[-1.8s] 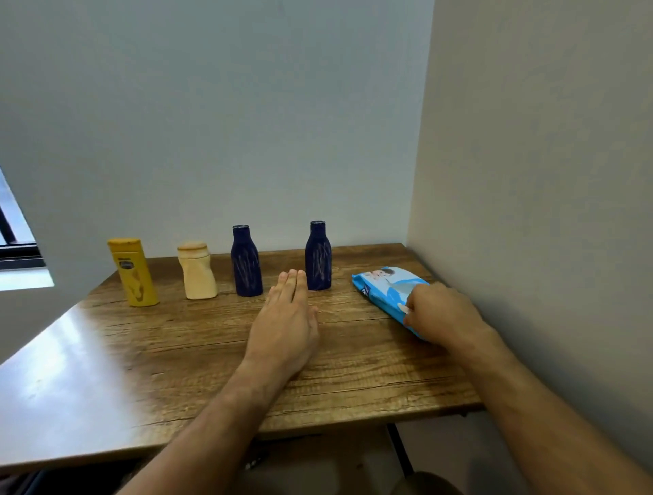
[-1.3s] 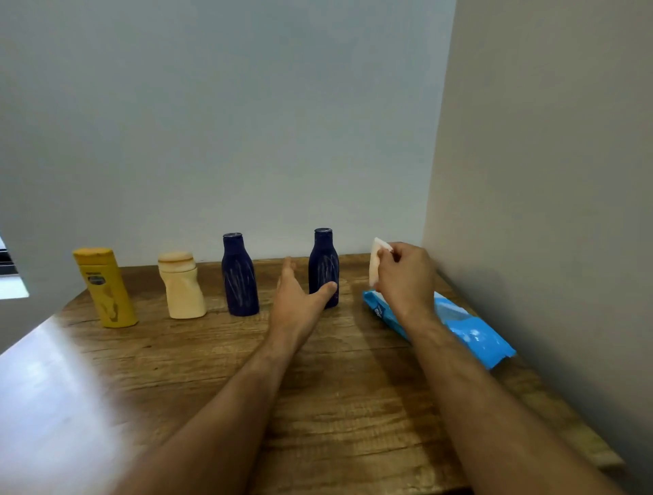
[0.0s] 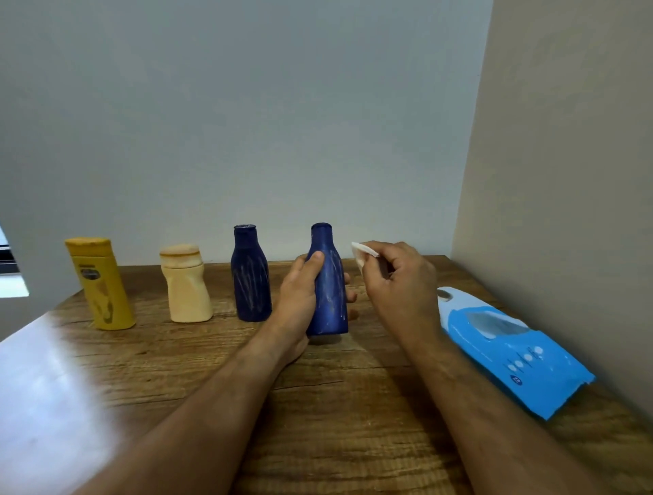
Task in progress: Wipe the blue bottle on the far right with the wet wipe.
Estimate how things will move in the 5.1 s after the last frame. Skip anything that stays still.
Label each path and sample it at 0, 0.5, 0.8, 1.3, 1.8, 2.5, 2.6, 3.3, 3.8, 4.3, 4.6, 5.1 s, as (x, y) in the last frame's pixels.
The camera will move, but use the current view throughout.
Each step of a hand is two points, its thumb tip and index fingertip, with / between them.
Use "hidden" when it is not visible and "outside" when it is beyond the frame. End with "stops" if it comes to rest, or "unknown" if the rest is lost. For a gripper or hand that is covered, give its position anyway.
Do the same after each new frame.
dark blue lotion bottle: (326, 282) (326, 282) (324, 280) (320, 277) (324, 284) (340, 291) (339, 291) (327, 283) (335, 288) stops
white wet wipe: (363, 252) (340, 279) (338, 279) (333, 292) (337, 305) (345, 255) (343, 258) (325, 318) (331, 292) (335, 284) (354, 249) (344, 275)
left hand: (323, 252)/(332, 254) (314, 259)/(335, 261) (313, 255)/(333, 255) (307, 255)/(331, 260) (307, 260)/(334, 268) (330, 260)/(353, 259) (329, 261)/(353, 259) (314, 261)/(336, 258) (324, 262)/(347, 256) (325, 264)/(348, 252) (328, 262)/(354, 264) (327, 264)/(347, 269)
right hand: (369, 254)/(364, 240) (341, 278)/(329, 265) (343, 278)/(331, 263) (335, 292)/(330, 292) (336, 304)/(332, 305) (348, 259)/(343, 248) (348, 261)/(342, 251) (323, 316)/(316, 314) (330, 290)/(323, 284) (334, 284)/(329, 279) (357, 252)/(351, 242) (351, 275)/(337, 269)

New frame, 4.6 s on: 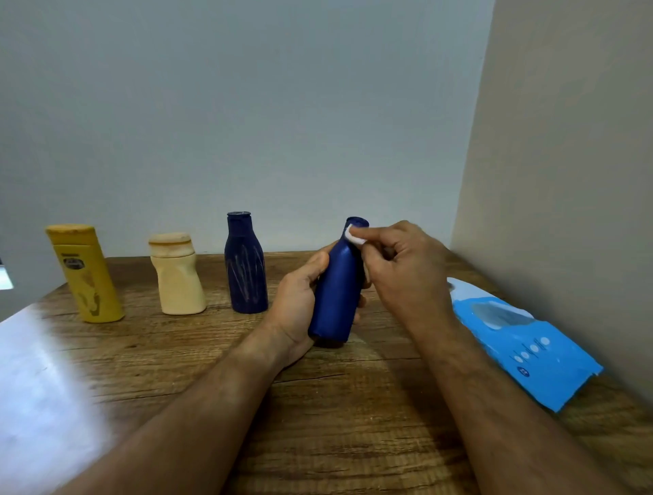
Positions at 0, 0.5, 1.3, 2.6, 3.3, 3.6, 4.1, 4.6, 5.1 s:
dark blue lotion bottle: (340, 283) (335, 280) (332, 278) (350, 274) (344, 265) (341, 271) (340, 275) (340, 291) (340, 281)
white wet wipe: (354, 236) (343, 263) (336, 263) (359, 230) (363, 226) (348, 251) (347, 244) (352, 264) (355, 246)
left hand: (327, 250)/(354, 252) (326, 252)/(347, 257) (328, 257)/(341, 249) (369, 284)/(355, 225) (375, 277)/(346, 216) (341, 255)/(354, 242) (333, 253)/(350, 249) (352, 283)/(364, 271) (349, 270)/(359, 263)
right hand: (358, 239)/(351, 229) (352, 263)/(337, 257) (336, 264)/(331, 259) (366, 232)/(363, 214) (373, 231)/(366, 209) (357, 251)/(344, 241) (356, 244)/(342, 235) (355, 260)/(343, 259) (357, 242)/(349, 237)

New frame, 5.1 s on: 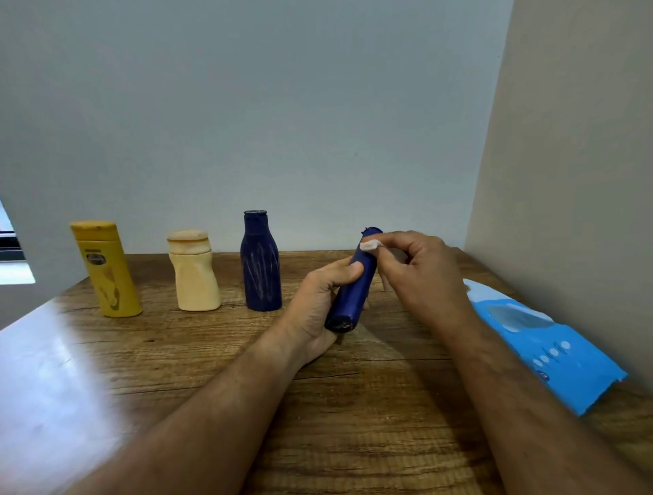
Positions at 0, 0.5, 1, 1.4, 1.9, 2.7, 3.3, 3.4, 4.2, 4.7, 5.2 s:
dark blue lotion bottle: (355, 281) (356, 292) (337, 272) (348, 276) (350, 272) (349, 266) (351, 266) (357, 272) (352, 272) (350, 269) (343, 262)
white wet wipe: (370, 246) (356, 268) (343, 297) (343, 307) (345, 284) (345, 286) (352, 252) (364, 234) (349, 262) (348, 264) (344, 273)
left hand: (364, 270)/(374, 263) (347, 246)/(384, 269) (327, 254)/(357, 261) (337, 256)/(363, 266) (329, 243)/(367, 258) (323, 240)/(362, 254) (327, 239)/(366, 252) (335, 241)/(373, 258) (334, 243)/(367, 256) (329, 240)/(352, 249) (327, 238)/(346, 244)
right hand: (372, 242)/(364, 236) (355, 266)/(352, 266) (344, 293)/(337, 291) (342, 307)/(333, 303) (351, 280)/(338, 277) (351, 284)/(336, 275) (361, 256)/(349, 240) (372, 240)/(364, 223) (356, 261)/(341, 248) (353, 262)/(340, 249) (351, 270)/(336, 259)

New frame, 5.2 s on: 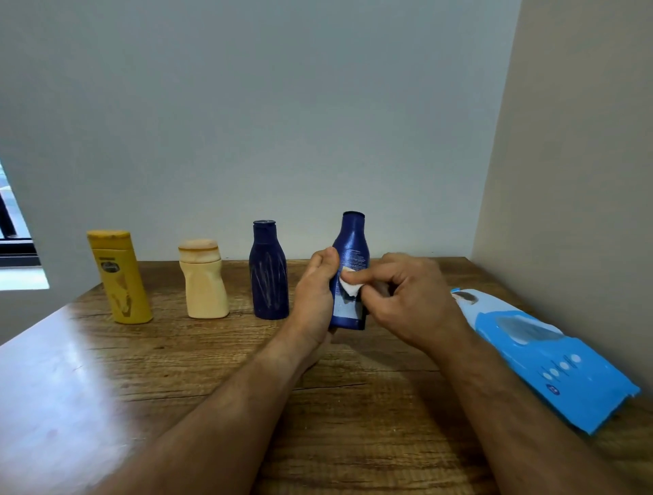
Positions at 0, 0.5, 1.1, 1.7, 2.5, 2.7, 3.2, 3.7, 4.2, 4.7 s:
dark blue lotion bottle: (350, 272) (353, 277) (354, 283) (361, 291) (369, 292) (366, 285) (369, 289) (364, 286) (349, 283) (355, 281)
white wet wipe: (351, 283) (356, 275) (367, 249) (382, 241) (384, 247) (383, 241) (385, 244) (382, 238) (351, 280) (359, 294)
left hand: (334, 248)/(353, 253) (337, 251)/(359, 254) (339, 255)/(363, 268) (349, 262)/(371, 274) (353, 261)/(374, 266) (348, 256)/(370, 257) (351, 258)/(373, 264) (348, 257)/(374, 267) (348, 268)/(365, 269) (350, 271)/(351, 259)
right hand: (358, 281)/(344, 269) (364, 273)/(349, 261) (379, 254)/(365, 235) (395, 246)/(379, 224) (392, 252)/(376, 229) (399, 250)/(381, 224) (397, 250)/(375, 225) (393, 242)/(389, 201) (356, 276)/(347, 270) (355, 290)/(353, 289)

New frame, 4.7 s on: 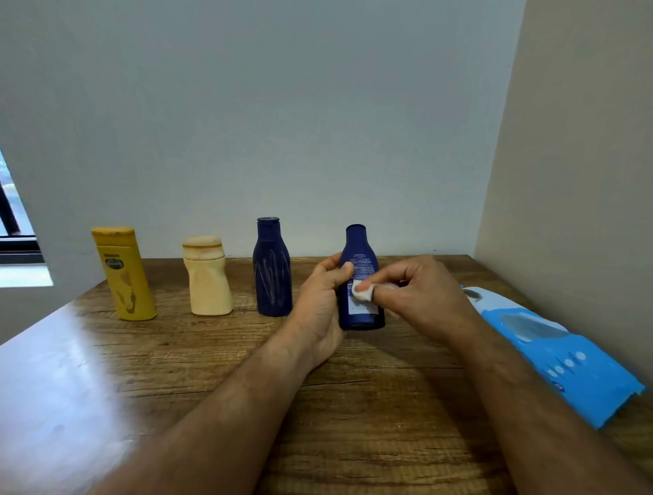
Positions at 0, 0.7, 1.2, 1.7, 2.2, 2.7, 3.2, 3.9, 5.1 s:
dark blue lotion bottle: (359, 279) (356, 275) (357, 274) (359, 277) (370, 281) (373, 281) (374, 279) (370, 279) (354, 270)
white wet wipe: (363, 291) (366, 285) (370, 273) (374, 256) (388, 249) (388, 245) (394, 238) (385, 260) (372, 261)
left hand: (354, 268)/(355, 256) (345, 269)/(351, 255) (343, 270)/(357, 264) (353, 262)/(367, 261) (358, 264)/(380, 272) (355, 254)/(387, 269) (363, 253)/(382, 266) (354, 256)/(363, 253) (331, 250)/(363, 260)
right hand: (359, 287)/(358, 286) (371, 282)/(363, 278) (372, 271)/(368, 270) (377, 255)/(373, 256) (384, 243)/(381, 247) (392, 240)/(388, 235) (400, 238)/(395, 228) (384, 252)/(381, 252) (380, 266)/(367, 253)

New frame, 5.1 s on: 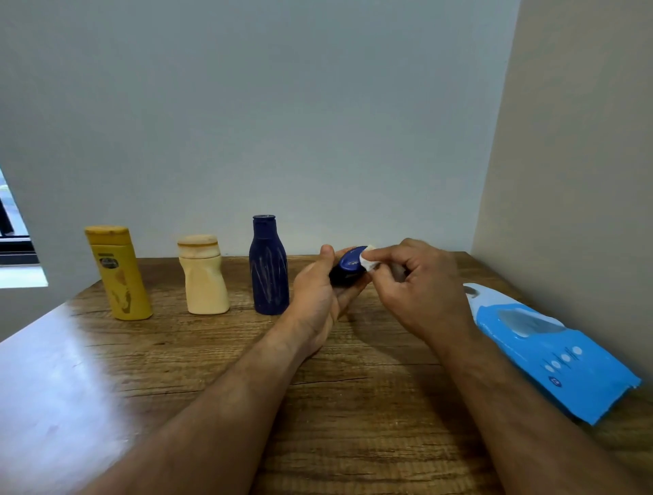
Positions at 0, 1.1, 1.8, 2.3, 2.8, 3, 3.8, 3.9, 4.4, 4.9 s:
dark blue lotion bottle: (350, 267) (355, 270) (354, 264) (363, 278) (361, 273) (359, 279) (352, 272) (352, 272) (354, 274) (364, 277)
white wet wipe: (368, 258) (358, 261) (371, 247) (409, 249) (407, 248) (406, 247) (377, 249) (375, 242) (377, 248) (381, 231)
left hand: (327, 248)/(359, 257) (337, 250)/(364, 253) (335, 248)/(359, 253) (374, 284)/(378, 247) (385, 299)/(367, 247) (379, 306)/(370, 257) (358, 306)/(359, 270) (359, 305)/(359, 269) (358, 307)/(360, 269) (394, 293)/(362, 257)
right hand: (376, 263)/(364, 249) (366, 267)/(353, 252) (382, 252)/(368, 233) (405, 230)/(402, 229) (404, 228)/(399, 223) (404, 224)/(396, 221) (395, 247)/(373, 238) (392, 243)/(373, 233) (392, 244)/(372, 234) (392, 238)/(386, 215)

